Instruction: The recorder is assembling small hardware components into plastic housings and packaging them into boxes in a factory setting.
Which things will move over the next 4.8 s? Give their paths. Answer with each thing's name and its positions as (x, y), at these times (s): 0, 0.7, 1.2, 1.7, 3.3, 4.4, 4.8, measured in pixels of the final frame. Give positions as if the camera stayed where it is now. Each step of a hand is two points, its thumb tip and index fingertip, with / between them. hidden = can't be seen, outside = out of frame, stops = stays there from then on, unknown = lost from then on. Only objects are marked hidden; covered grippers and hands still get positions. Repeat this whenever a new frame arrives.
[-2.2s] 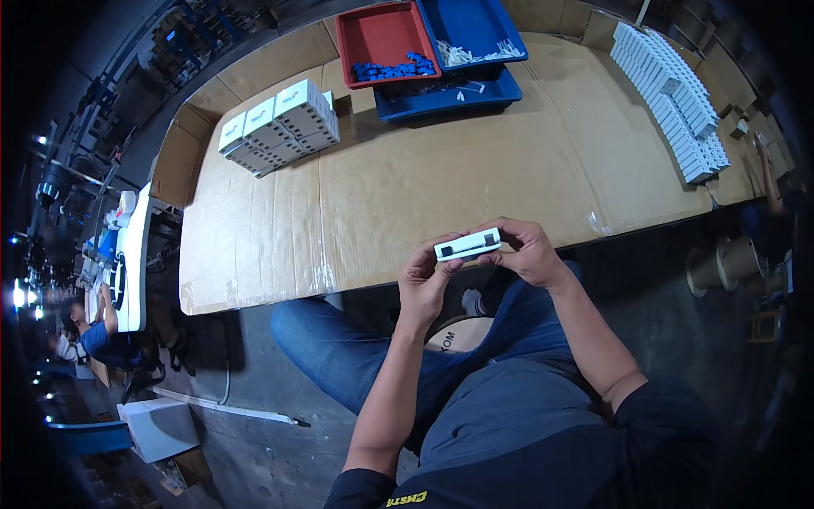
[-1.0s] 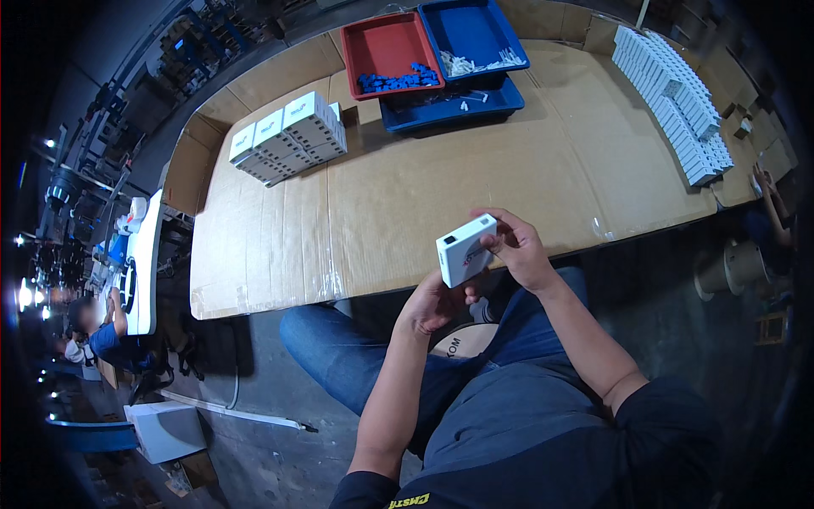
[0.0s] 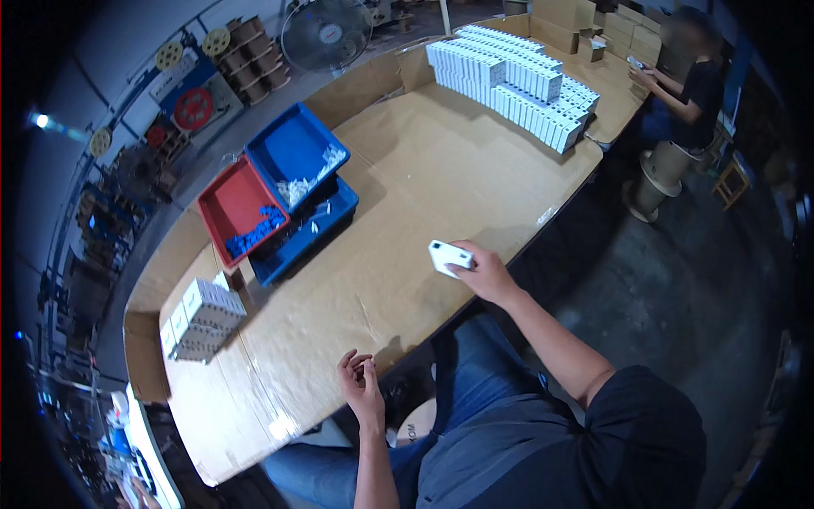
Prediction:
white plastic housing with logo: (450, 258) (603, 167) (604, 91) (573, 56) hidden hidden hidden
left hand: (368, 360)/(358, 350) (520, 238)/(510, 220) (531, 237)/(520, 223) (525, 244)/(512, 228) (497, 319)/(491, 295) (323, 366)/(311, 355) (330, 365)/(317, 355)
right hand: (449, 268)/(451, 251) (609, 161)/(605, 155) (621, 90)/(622, 95) (570, 49)/(574, 54) (536, 297)/(533, 289) (200, 283)/(202, 277) (208, 320)/(211, 308)

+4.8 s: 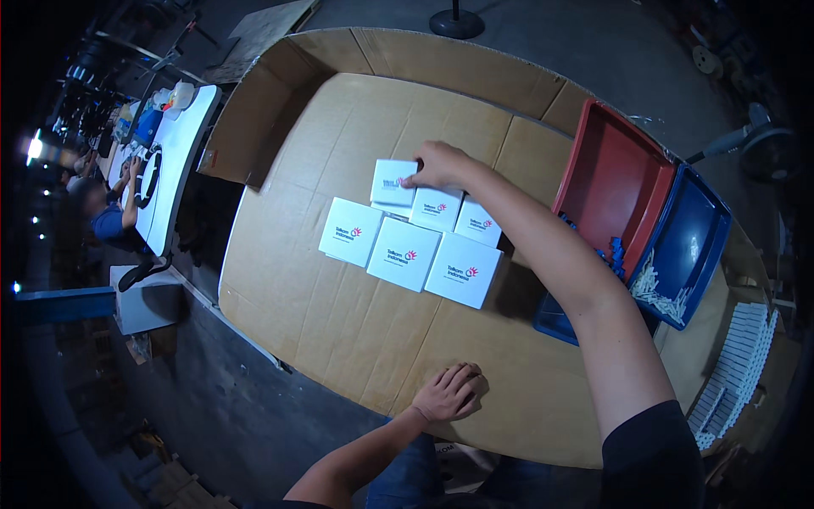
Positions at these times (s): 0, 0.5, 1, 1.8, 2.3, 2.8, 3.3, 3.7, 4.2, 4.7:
white housing base with internal fittings: (393, 186) (501, 149) (531, 459) (507, 499) (500, 478) (500, 466) (499, 481) (497, 481) (492, 493) (491, 499)
white square housing cover: (394, 181) (505, 139) (535, 462) (511, 501) (504, 479) (503, 467) (502, 483) (502, 482) (497, 495) (496, 501)
left hand: (475, 397)/(476, 378) (473, 398)/(477, 376) (491, 403)/(498, 387) (511, 464)/(524, 456) (503, 443)/(512, 449) (501, 448)/(506, 415) (501, 469)/(503, 434) (503, 477)/(496, 436) (500, 492)/(504, 451) (491, 497)/(503, 461)
right hand: (408, 186)/(422, 164) (518, 146)/(523, 111) (547, 430)/(557, 409) (499, 496)/(526, 473) (503, 480)/(516, 450) (496, 465)/(514, 440) (502, 475)/(510, 459) (526, 465)/(516, 442) (499, 475)/(499, 453) (503, 482)/(493, 465)

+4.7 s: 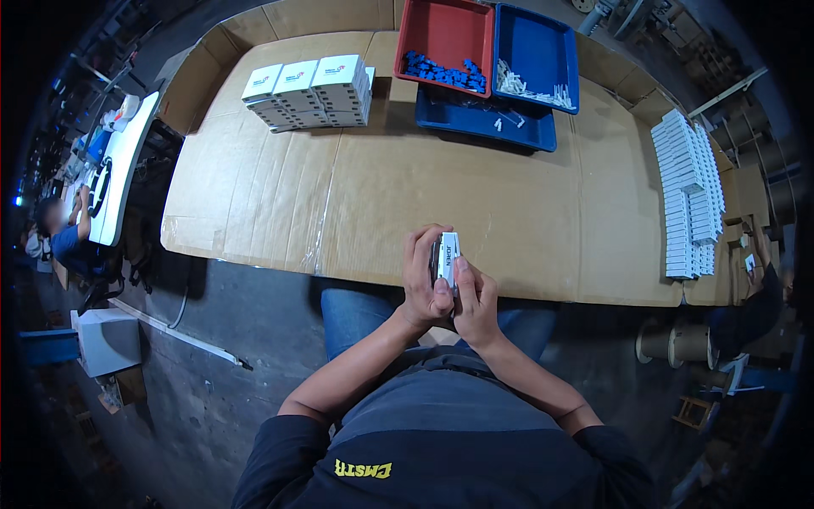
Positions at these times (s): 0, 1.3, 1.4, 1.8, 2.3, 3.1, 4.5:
white housing base with internal fittings: (444, 260) (456, 264) (465, 249) (440, 243) (444, 238) (439, 246) (443, 225)
white square housing cover: (452, 257) (468, 264) (475, 247) (451, 241) (454, 236) (450, 243) (494, 220)
left hand: (452, 281)/(442, 230) (448, 247)/(480, 259) (459, 251)/(471, 246) (438, 238)/(451, 228) (451, 241)/(459, 232) (443, 248)/(454, 241) (444, 228)/(430, 195)
right hand: (460, 264)/(442, 263) (464, 301)/(468, 240) (480, 281)/(472, 233) (473, 264)/(472, 225) (469, 262)/(465, 235) (465, 265)/(460, 239) (512, 223)/(515, 209)

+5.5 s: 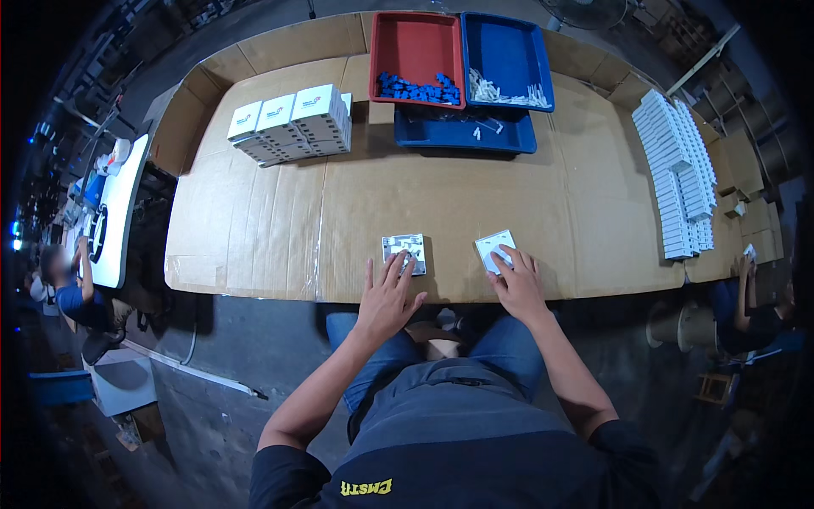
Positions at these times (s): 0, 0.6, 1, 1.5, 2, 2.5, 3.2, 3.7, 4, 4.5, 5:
white housing base with internal fittings: (403, 255) (410, 231) stops
white square housing cover: (497, 251) (496, 232) (491, 230) (497, 227) (499, 245) (487, 239) (500, 240) (494, 243) (504, 234) (494, 238) (500, 214)
left hand: (424, 291)/(410, 255) (425, 270)/(411, 236) (428, 285)/(413, 248) (428, 278)/(411, 242) (432, 281)/(411, 244) (433, 291)/(402, 255) (435, 275)/(412, 240) (440, 269)/(414, 236) (442, 270)/(417, 238) (441, 270)/(418, 236) (435, 260)/(420, 225)
right hand: (492, 272)/(495, 255) (494, 252)/(496, 236) (487, 263)/(493, 246) (489, 261)/(498, 242) (490, 274)/(500, 256) (486, 266)/(490, 248) (487, 272)/(498, 251) (492, 264)/(496, 245) (490, 265)/(493, 249) (497, 259)/(499, 247) (506, 207)/(509, 195)

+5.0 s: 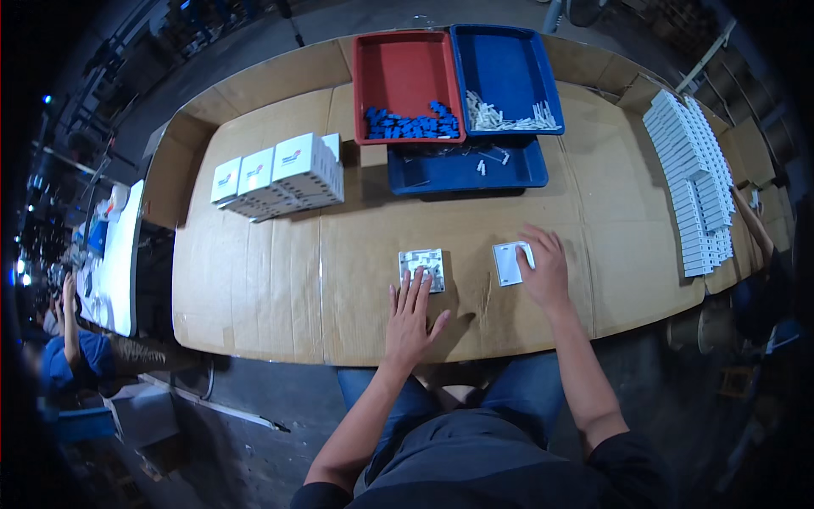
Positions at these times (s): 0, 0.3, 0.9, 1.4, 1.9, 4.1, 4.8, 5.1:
small clear plastic bag with screws: hidden hidden (462, 159) (469, 154) (457, 233) (438, 315) (460, 310) (459, 304)
left hand: (446, 312)/(427, 277) (442, 314)/(418, 277) (445, 312)/(421, 276) (443, 308)/(423, 275) (436, 239)/(450, 240) (435, 310)/(443, 306) (452, 329)/(451, 298) (459, 320)/(452, 294)
right hand: (520, 250)/(522, 236) (492, 164)/(487, 153) (478, 166)/(477, 165) (483, 153)/(487, 148) (486, 252)/(490, 240) (457, 320)/(455, 311) (463, 304)/(461, 302) (468, 295)/(465, 295)

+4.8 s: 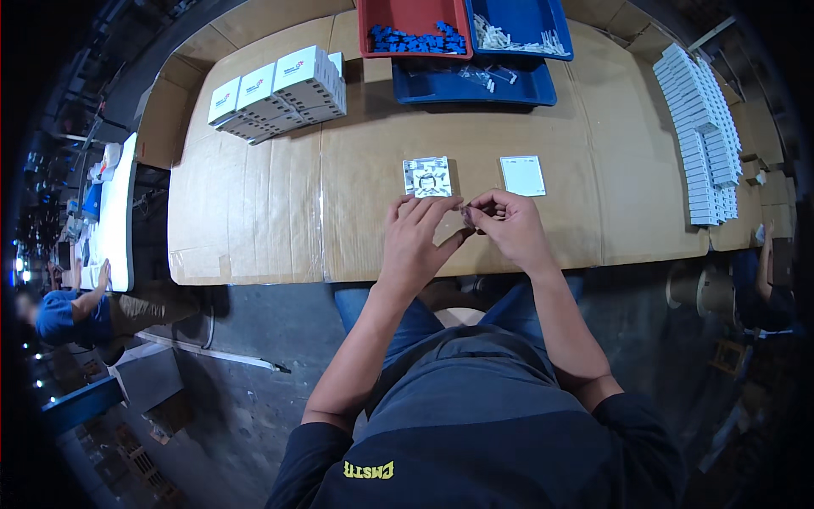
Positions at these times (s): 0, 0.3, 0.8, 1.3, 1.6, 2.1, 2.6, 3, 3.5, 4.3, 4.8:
small clear plastic bag with screws: (468, 216) (466, 210) (460, 245) (463, 251) (462, 251) (469, 235) (456, 211) (458, 204) (458, 227) (460, 220) (459, 213)
small white wall plug: hidden hidden hidden (517, 45) (524, 30) (481, 203) (465, 195) hidden hidden hidden hidden
small white wall plug: hidden hidden hidden hidden hidden hidden hidden hidden hidden (506, 35) (488, 138)
left hand: (460, 236)/(459, 200) (466, 227)/(460, 199) (462, 231)/(477, 241) (462, 233)/(482, 250) (458, 227)/(481, 245) (456, 213)/(485, 226) (446, 191)/(471, 203) (446, 186)/(468, 198) (444, 202)/(476, 220) (454, 198)/(482, 217) (448, 192)/(478, 207)
right hand: (471, 211)/(468, 209) (476, 200)/(473, 202) (488, 163)/(486, 163) (518, 42)/(513, 38) (527, 34)/(521, 26) (483, 201)/(483, 196) (470, 195)/(460, 199) (456, 185)/(449, 199) (478, 140)/(475, 145) (503, 38)/(505, 35) (491, 137)/(488, 129)

